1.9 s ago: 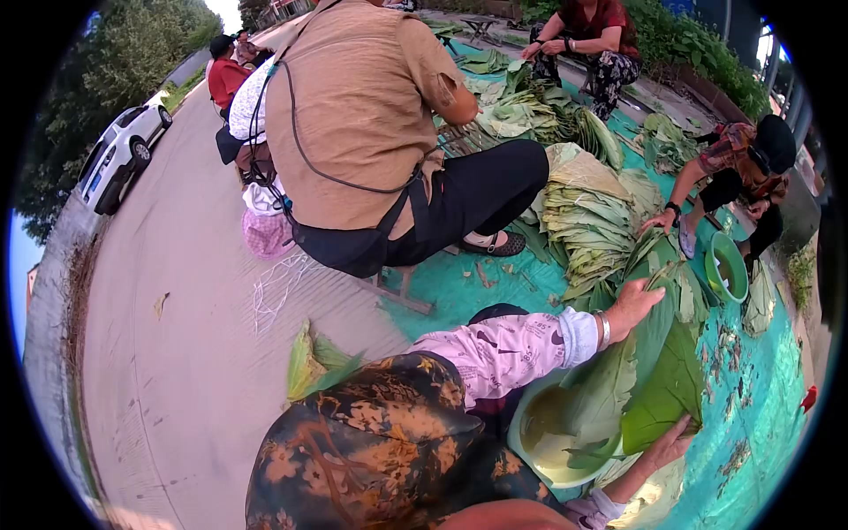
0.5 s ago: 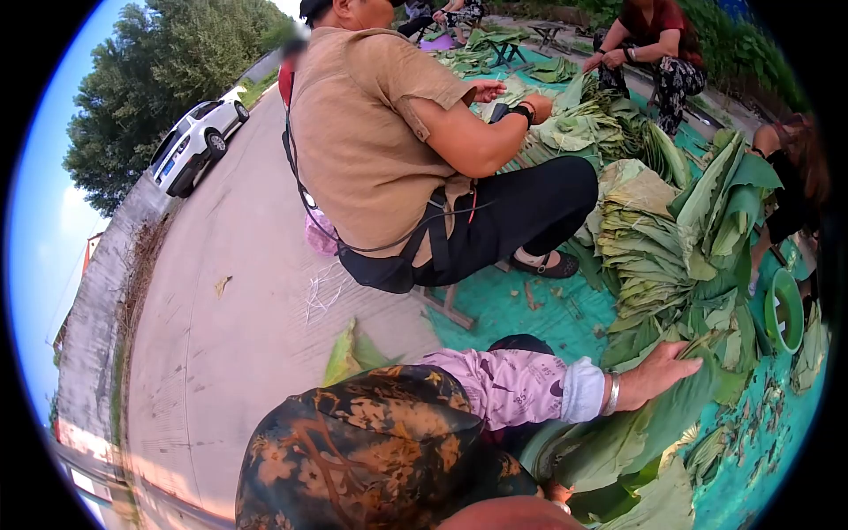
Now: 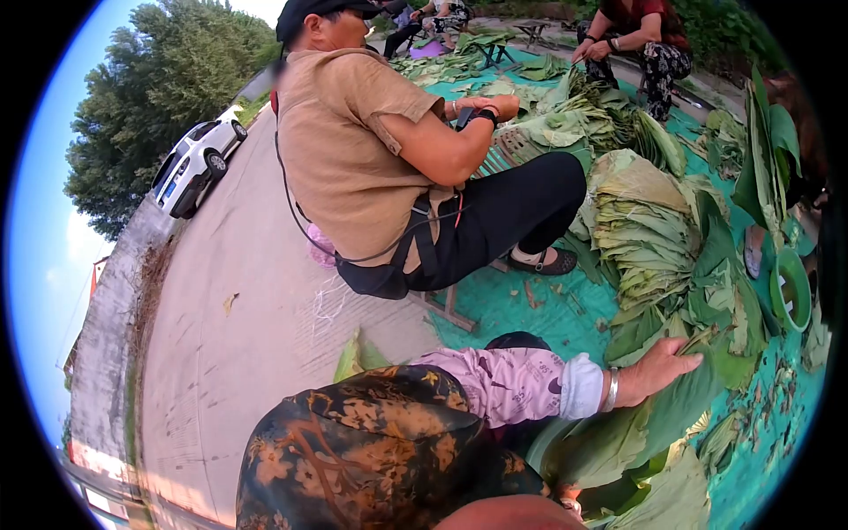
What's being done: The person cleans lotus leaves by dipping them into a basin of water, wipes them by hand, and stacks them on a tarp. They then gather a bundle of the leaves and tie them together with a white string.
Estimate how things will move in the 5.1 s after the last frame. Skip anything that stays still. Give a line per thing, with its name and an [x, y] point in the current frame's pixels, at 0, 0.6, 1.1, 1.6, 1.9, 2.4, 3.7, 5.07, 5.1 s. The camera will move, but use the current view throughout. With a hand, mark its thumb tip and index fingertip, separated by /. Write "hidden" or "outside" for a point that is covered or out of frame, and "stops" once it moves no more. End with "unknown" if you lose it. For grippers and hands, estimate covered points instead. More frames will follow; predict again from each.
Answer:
bunch of lotus leaves: [636, 427] [630, 424] [631, 416] [637, 420] [633, 427] [636, 419] [623, 429] [624, 413] [626, 414]
folded lotus leaf: [623, 490] [607, 489] [593, 487] [580, 463] [566, 473] [571, 471] [599, 478] [629, 481] [632, 481]
left hand: [698, 358]/[700, 356] [693, 341]/[698, 341] [689, 332]/[697, 330] [696, 347]/[701, 342] [698, 352]/[703, 344] [695, 344]/[700, 342] [688, 303]/[695, 305] [668, 294]/[679, 294] [668, 295]/[679, 295]
right hand: [572, 470]/[579, 470] [588, 454]/[588, 447] [631, 478]/[634, 474] [611, 477]/[605, 481] [607, 478]/[603, 484] [617, 469]/[611, 470] [602, 491]/[605, 490] [644, 511]/[648, 507] [644, 514]/[647, 510]

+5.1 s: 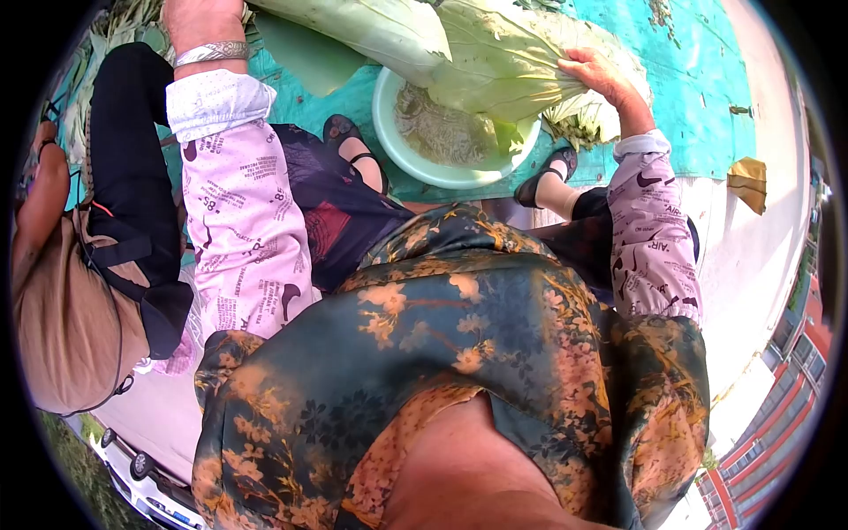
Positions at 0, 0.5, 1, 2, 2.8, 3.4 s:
bunch of lotus leaves: [364, 24] outside outside outside outside [357, 59]
folded lotus leaf: [501, 61] [575, 19] [629, 82] [641, 72] [582, 60] [586, 52]
right hand: [559, 62]/[556, 60] [636, 48]/[629, 46] [612, 140]/[618, 135] [612, 123]/[621, 125] [616, 97]/[619, 98] outside

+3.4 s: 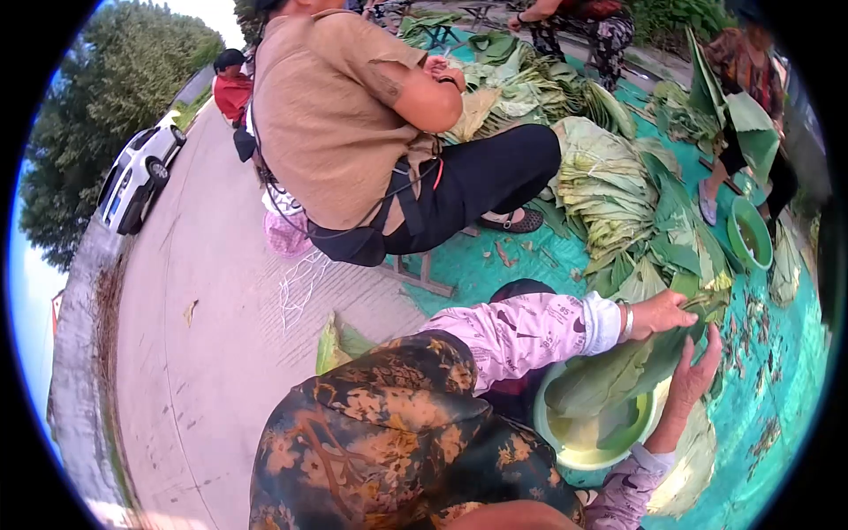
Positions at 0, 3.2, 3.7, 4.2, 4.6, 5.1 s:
bunch of lotus leaves: [623, 364] hidden hidden hidden [632, 334] [629, 336]

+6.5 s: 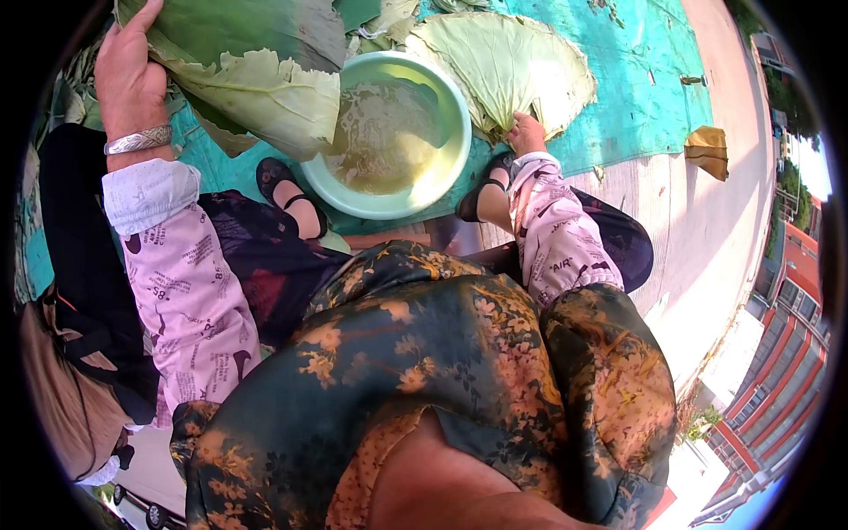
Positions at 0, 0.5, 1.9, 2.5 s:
bunch of lotus leaves: [252, 69] [256, 69] [266, 112] [266, 137]
folded lotus leaf: hidden hidden [328, 64] [344, 81]
right hand: [515, 112]/[516, 113] [521, 129]/[523, 127] [301, 13]/outside outside

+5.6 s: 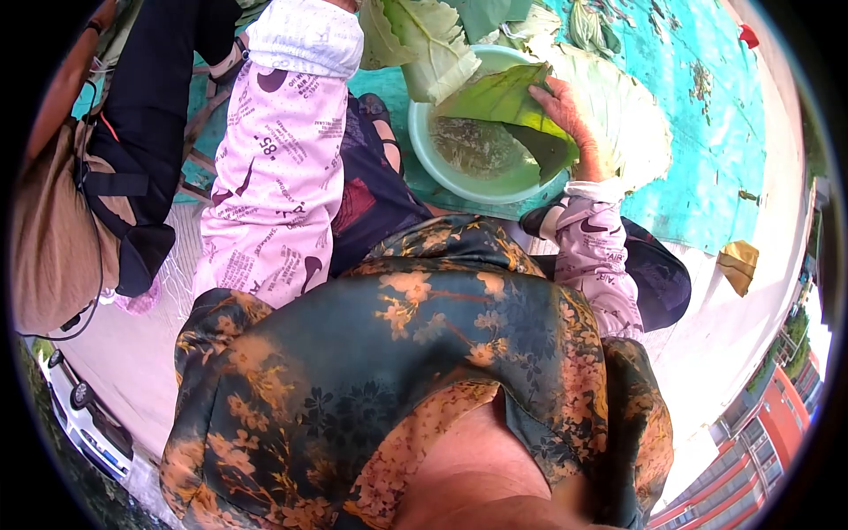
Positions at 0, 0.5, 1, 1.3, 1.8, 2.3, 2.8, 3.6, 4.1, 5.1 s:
bunch of lotus leaves: hidden hidden [431, 27] [441, 17] [443, 3] [438, 4] outside outside outside [507, 51]
folded lotus leaf: hidden hidden [561, 93] [650, 67] [616, 107] [588, 87] [594, 89] [608, 111] [606, 112] [658, 117]

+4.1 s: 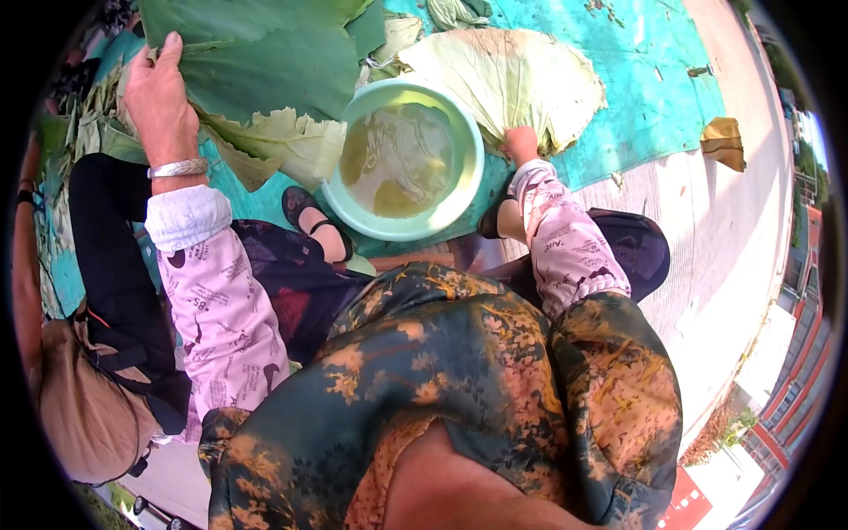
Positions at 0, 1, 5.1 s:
bunch of lotus leaves: [265, 82] [325, 121] hidden
left hand: [172, 34]/[167, 33] [266, 16]/[277, 7] unknown
right hand: [504, 135]/[507, 137] [313, 76]/[329, 39] unknown

